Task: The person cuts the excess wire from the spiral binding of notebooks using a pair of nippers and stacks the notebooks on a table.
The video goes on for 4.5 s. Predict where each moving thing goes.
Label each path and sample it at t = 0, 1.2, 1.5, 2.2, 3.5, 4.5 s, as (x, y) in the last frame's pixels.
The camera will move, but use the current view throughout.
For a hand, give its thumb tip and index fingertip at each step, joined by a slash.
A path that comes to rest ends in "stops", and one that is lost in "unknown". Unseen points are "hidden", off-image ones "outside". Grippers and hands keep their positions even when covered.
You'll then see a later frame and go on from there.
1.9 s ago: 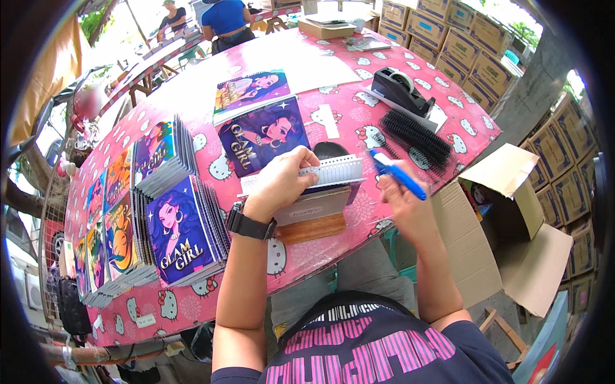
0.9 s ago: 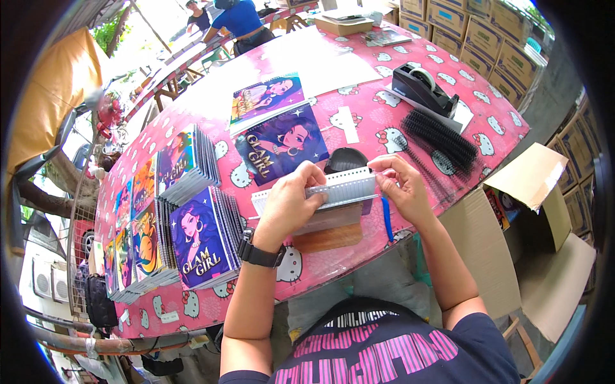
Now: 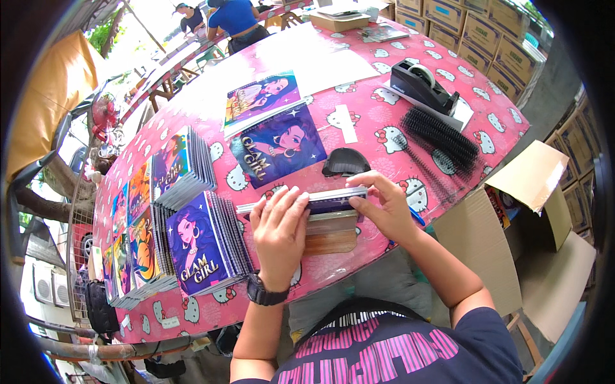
blue-handled nippers: (415, 215) (415, 215) (415, 215) (406, 208) (342, 215) (343, 245)
left hand: (303, 212)/(304, 195) (318, 222)/(309, 188) (321, 219)/(310, 191) (315, 198)/(311, 191) (316, 199)/(317, 186) (325, 231)/(320, 226)
right hand: (351, 198)/(350, 188) (338, 182)/(335, 176) (341, 192)/(332, 182) (410, 212)/(413, 199) (352, 216)/(358, 205) (371, 239)/(373, 234)

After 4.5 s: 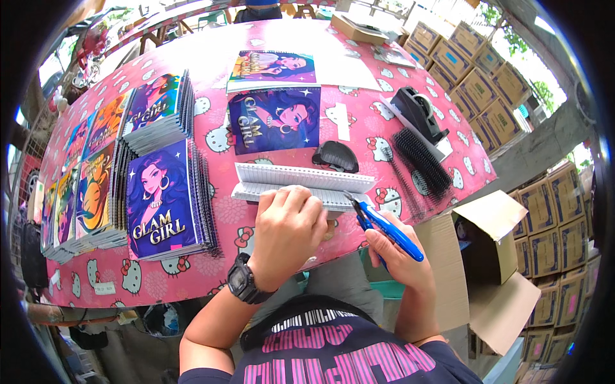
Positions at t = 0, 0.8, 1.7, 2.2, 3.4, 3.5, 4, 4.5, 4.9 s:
blue-handled nippers: (375, 222) (380, 220) (365, 203) (363, 216) stops
purple Glam Girl notebook: (304, 183) (317, 189) (312, 181) (299, 186) (296, 185) (297, 184) (294, 186) (271, 187) (280, 183)
wooden notebook holder: (330, 223) (330, 223) (330, 223) (330, 223) (343, 197) (341, 193) (334, 197) (281, 204) (280, 205)
black rubber pad: (336, 156) (336, 156) (336, 156) (336, 156) (336, 156) (336, 156) (336, 156) (333, 175) (342, 172)
black spiral coil: hidden hidden hidden (400, 185) (392, 207) (391, 209) (382, 210) (382, 212) (384, 215)
left hand: (319, 214)/(318, 207) (318, 207)/(315, 204) (331, 233)/(327, 226) (361, 196)/(353, 177) (344, 205)/(350, 198) (342, 208)/(348, 203) (354, 205)/(354, 193) (355, 206)/(354, 196) (360, 203)/(357, 192)
right hand: (368, 230)/(365, 227) (371, 235)/(365, 229) (367, 204)/(375, 200) (398, 167)/(400, 166) (373, 205)/(371, 198) (374, 206)/(370, 202) (370, 194)/(358, 177) (333, 187)/(333, 168) (336, 199)/(332, 173)

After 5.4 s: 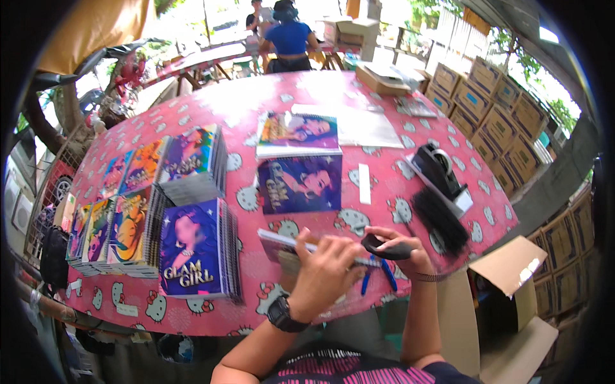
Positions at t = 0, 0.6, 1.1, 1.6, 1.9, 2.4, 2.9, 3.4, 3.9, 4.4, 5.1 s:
purple Glam Girl notebook: (303, 249) (320, 257) (319, 260) (293, 264) (290, 263) (296, 265) (295, 263) (305, 260) (326, 269) (320, 272) (187, 258)
wooden notebook holder: (293, 269) (335, 280) (327, 284) (311, 282) (312, 280) (312, 280) (312, 279) (319, 285) (325, 291) (325, 291) (311, 273)
black rubber pad: (387, 248) (366, 247) (353, 241) (336, 235) (327, 235) (307, 228) (297, 227) (337, 242) (349, 270) (356, 257) (361, 246)
black spiral coil: (408, 274) (386, 271) (388, 275) (359, 261) (350, 259) (343, 256) (326, 254) (317, 250) (343, 264) (333, 262) (222, 254)
left hand: (364, 269)/(358, 254) (338, 265)/(332, 252) (333, 262)/(326, 239) (290, 245)/(263, 219) (280, 240)/(268, 219) (283, 240)/(275, 218) (281, 241)/(276, 220) (310, 248)/(305, 233) (326, 261)/(319, 253) (339, 255)/(333, 243) (219, 195)/(212, 189)
right hand: (400, 255)/(374, 249) (386, 253)/(364, 250) (367, 246)/(353, 241) (355, 241)/(341, 239) (337, 231)/(324, 230) (324, 227)/(317, 219) (316, 230)/(304, 224) (336, 254)/(333, 227) (326, 267)/(333, 249) (339, 272)/(349, 250) (333, 275)/(318, 246)

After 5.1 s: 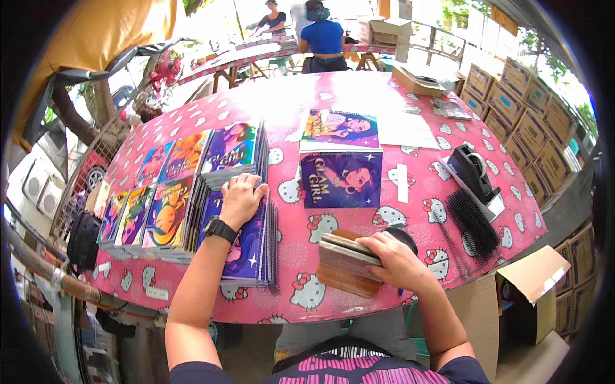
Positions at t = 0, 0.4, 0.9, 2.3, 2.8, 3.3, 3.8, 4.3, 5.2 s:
blue-handled nippers: (401, 290) (401, 290) (401, 290) (401, 290) (401, 290) (401, 290) (401, 290) (427, 261) (384, 269)
purple Glam Girl notebook: (341, 180) (342, 179) (359, 189) (368, 205) (368, 209) (360, 235) (347, 235) (341, 238) (350, 227)
wooden notebook holder: (350, 265) (344, 252) (360, 260) stops
black rubber pad: (402, 239) (403, 232) (404, 222) stops
left hand: (264, 186)/(257, 180) (328, 164)/(329, 148) (322, 172)/(324, 152) (333, 187)/(339, 171) (341, 200)/(353, 182) (338, 257)/(354, 216) (339, 272)/(348, 244) (341, 280)/(350, 253) (354, 230)/(355, 221)
right hand: (370, 268)/(359, 240) (369, 253)/(367, 224) (388, 239)/(398, 213) (396, 237)/(400, 222) (390, 241)/(391, 232) (375, 271)/(399, 226) (396, 262)/(405, 235) (426, 276)/(438, 259) (370, 279)/(374, 261)

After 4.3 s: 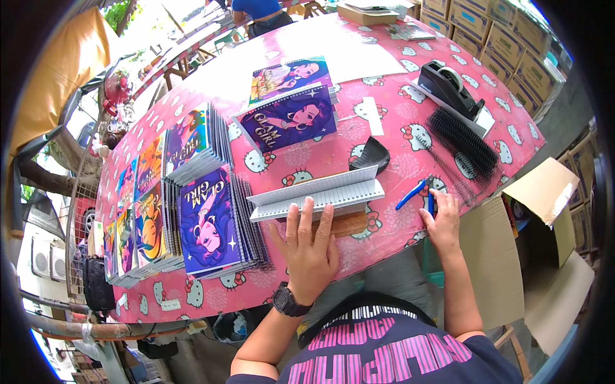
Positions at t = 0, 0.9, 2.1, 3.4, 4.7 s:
blue-handled nippers: (422, 194) (368, 217) (394, 182) (350, 210) (406, 209)
purple Glam Girl notebook: (315, 194) (318, 181) (318, 178) (321, 183) (321, 191)
wooden notebook holder: (342, 220) (342, 220) (342, 220) (342, 220) (357, 225)
left hand: (328, 238)/(327, 208) (322, 182)/(320, 172) (321, 184)/(322, 165) (328, 184)/(320, 181) (371, 200)/(363, 175)
right hand: (425, 211)/(434, 189) (358, 230)/(358, 209) (377, 193)/(380, 168) (342, 219)/(337, 188) (430, 157)/(432, 147)

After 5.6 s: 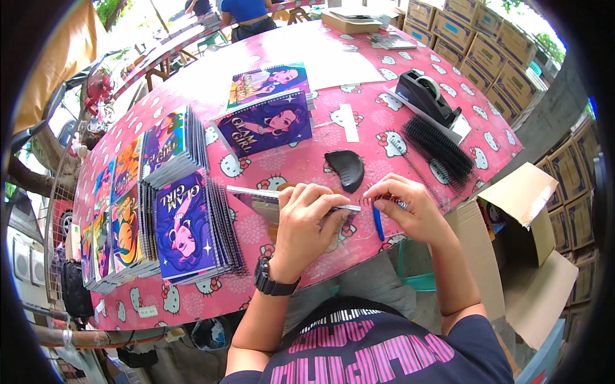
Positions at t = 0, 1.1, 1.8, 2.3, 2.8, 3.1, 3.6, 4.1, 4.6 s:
purple Glam Girl notebook: (288, 200) (283, 195) (293, 196) (293, 195) (288, 196) (292, 195) (307, 197) (311, 197) (314, 205)
wooden notebook holder: (273, 219) (267, 224) (272, 226) (274, 229) (270, 237) (282, 232) (283, 231) (286, 232) (282, 238)
black rubber pad: (347, 168) (341, 166) (381, 182) (371, 196) (344, 189) (331, 180) (324, 176) (316, 170) (308, 166)
black spiral coil: (399, 204) (389, 220) (383, 212) (378, 218) (365, 214) (366, 204) (359, 201) (348, 196) (340, 200)
left hand: (344, 212)/(344, 201) (361, 212)/(358, 201) (341, 207)/(330, 191) (336, 210)/(323, 177) (334, 213)/(309, 162) (308, 202)/(225, 177) (291, 196)/(239, 173) (283, 192)/(245, 170) (286, 195)/(250, 171)
right hand: (378, 201)/(370, 195) (346, 188)/(329, 165) (411, 176)/(365, 186) (394, 193)/(361, 199) (353, 194)/(333, 192) (330, 182)/(330, 180) (324, 179)/(325, 176) (317, 169)/(314, 171) (305, 165)/(297, 174)

